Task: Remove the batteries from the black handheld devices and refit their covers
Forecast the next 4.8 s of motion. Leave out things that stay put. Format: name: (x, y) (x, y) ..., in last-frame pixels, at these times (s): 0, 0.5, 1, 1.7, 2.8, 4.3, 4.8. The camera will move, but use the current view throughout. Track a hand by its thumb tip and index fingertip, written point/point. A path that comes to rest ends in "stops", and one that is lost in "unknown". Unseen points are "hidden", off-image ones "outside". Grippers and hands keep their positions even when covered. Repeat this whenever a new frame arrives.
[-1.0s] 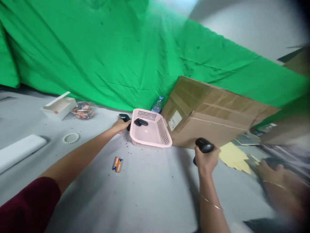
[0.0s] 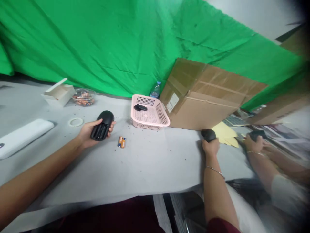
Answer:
black handheld device: (103, 125) (109, 126) (112, 133) (113, 135) (113, 136) (115, 130) (116, 131)
orange and blue battery: (123, 142) (122, 141) (123, 140) hidden (124, 135) hidden hidden
left hand: (103, 121)/(113, 120) (107, 117)/(121, 121) (108, 125)/(121, 128) (110, 127)/(124, 132) (112, 127)/(124, 131) (122, 133)/(123, 139) (123, 137)/(126, 136)
right hand: (202, 140)/(212, 138) (116, 148)/(115, 138) (121, 148)/(119, 135) (115, 149)/(113, 147) (118, 147)/(116, 135) (119, 148)/(117, 149) (119, 149)/(120, 152)

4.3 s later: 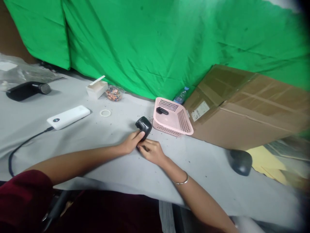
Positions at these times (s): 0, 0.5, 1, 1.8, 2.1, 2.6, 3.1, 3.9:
black handheld device: (143, 127) (145, 129) (147, 133) (141, 132) (136, 127) (133, 120) (130, 118) (139, 129)
orange and blue battery: hidden hidden hidden (137, 140) (132, 132) (123, 130) (126, 123) (138, 137)
orange and blue battery: hidden hidden hidden (139, 141) (135, 134) (132, 129) (128, 124) (140, 138)
left hand: (145, 132)/(144, 138) (147, 136)/(148, 135) (147, 142)/(150, 139) (142, 126)/(147, 139) (134, 118)/(147, 125) (130, 119)/(134, 127) (127, 114)/(139, 112) (137, 123)/(145, 134)
right hand: (140, 146)/(138, 147) (140, 147)/(140, 150) (140, 149)/(140, 153) (138, 148)/(136, 148) (142, 146)/(139, 146) (139, 148)/(137, 147) (138, 149)/(135, 148) (138, 143)/(137, 139)

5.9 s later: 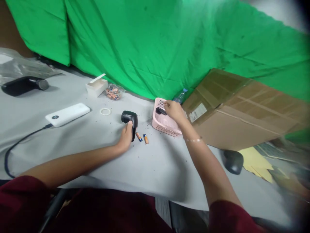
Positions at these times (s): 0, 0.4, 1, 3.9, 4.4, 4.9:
black handheld device: (131, 122) (136, 124) (141, 120) (218, 156) stops
black handheld device: (24, 85) (24, 85) (24, 85) hidden (129, 107) (137, 115)
black battery cover: (163, 112) (162, 109) (147, 128) hidden hidden hidden
left hand: (131, 120)/(137, 128) (134, 119)/(141, 130) (143, 125)/(145, 124) unknown
right hand: (165, 106)/(164, 110) (162, 112)/(163, 109) (144, 132)/(147, 125) (192, 144)/(190, 133) unknown

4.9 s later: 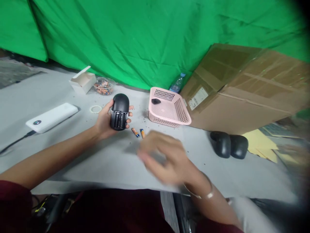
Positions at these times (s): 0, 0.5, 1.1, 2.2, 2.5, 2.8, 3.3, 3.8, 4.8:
black handheld device: (120, 111) (123, 120) (127, 125) (127, 126) (128, 127) (128, 127) (129, 128) (130, 128) (130, 120)
orange and blue battery: (135, 132) (142, 122) (127, 131) (126, 132) (127, 131) (128, 132) (128, 133) (129, 134) hidden
orange and blue battery: (143, 133) (143, 133) (143, 133) (142, 134) (142, 134) (140, 126) (130, 134) (132, 136) hidden
left hand: (115, 100)/(133, 107) (120, 111)/(135, 115) (123, 117)/(137, 122) (124, 117)/(137, 123) (125, 117)/(138, 123) (127, 118)/(138, 125) (129, 118)/(137, 126) (129, 119)/(139, 125) (134, 125)/(134, 131)

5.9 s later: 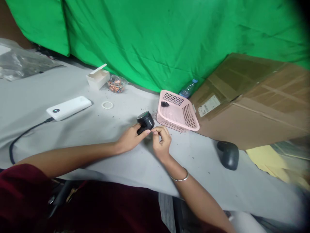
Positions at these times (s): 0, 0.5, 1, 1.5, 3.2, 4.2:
black handheld device: (145, 122) (138, 125) (138, 127) (139, 127) (138, 124) (135, 121)
orange and blue battery: hidden (134, 131) (135, 132) (136, 133) (136, 131) (141, 127)
left hand: (149, 131)/(147, 130) (137, 115)/(149, 123) (138, 119)/(147, 126) (139, 119)/(145, 126) (138, 116)/(143, 126) (132, 113)/(142, 120)
right hand: (156, 131)/(152, 132) (151, 132)/(148, 130) (137, 139)/(135, 137) (136, 139)/(136, 138) (137, 138)/(134, 134) (142, 134)/(138, 130)

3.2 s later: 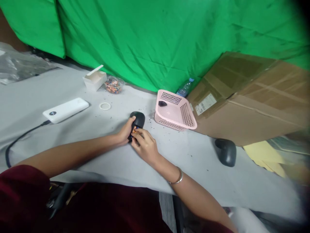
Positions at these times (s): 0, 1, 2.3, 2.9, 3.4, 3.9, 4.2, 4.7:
black handheld device: (136, 124) (133, 122) (140, 122) (132, 120) (140, 127) (146, 129) (147, 131) (148, 131)
orange and blue battery: (136, 134) (133, 130) hidden (144, 137) stops
left hand: (136, 116)/(140, 126) (129, 113)/(140, 120) (137, 121)/(146, 126) (125, 108)/(130, 127) (143, 128)/(138, 133) (146, 138)/(147, 119) (145, 138)/(148, 124) (146, 138)/(148, 123)
right hand: (135, 138)/(132, 134) (139, 134)/(136, 130) (143, 134)/(142, 135) (148, 126)/(150, 130) (148, 131)/(154, 117) (143, 133)/(150, 120) (141, 131)/(148, 120) (143, 130)/(149, 120)

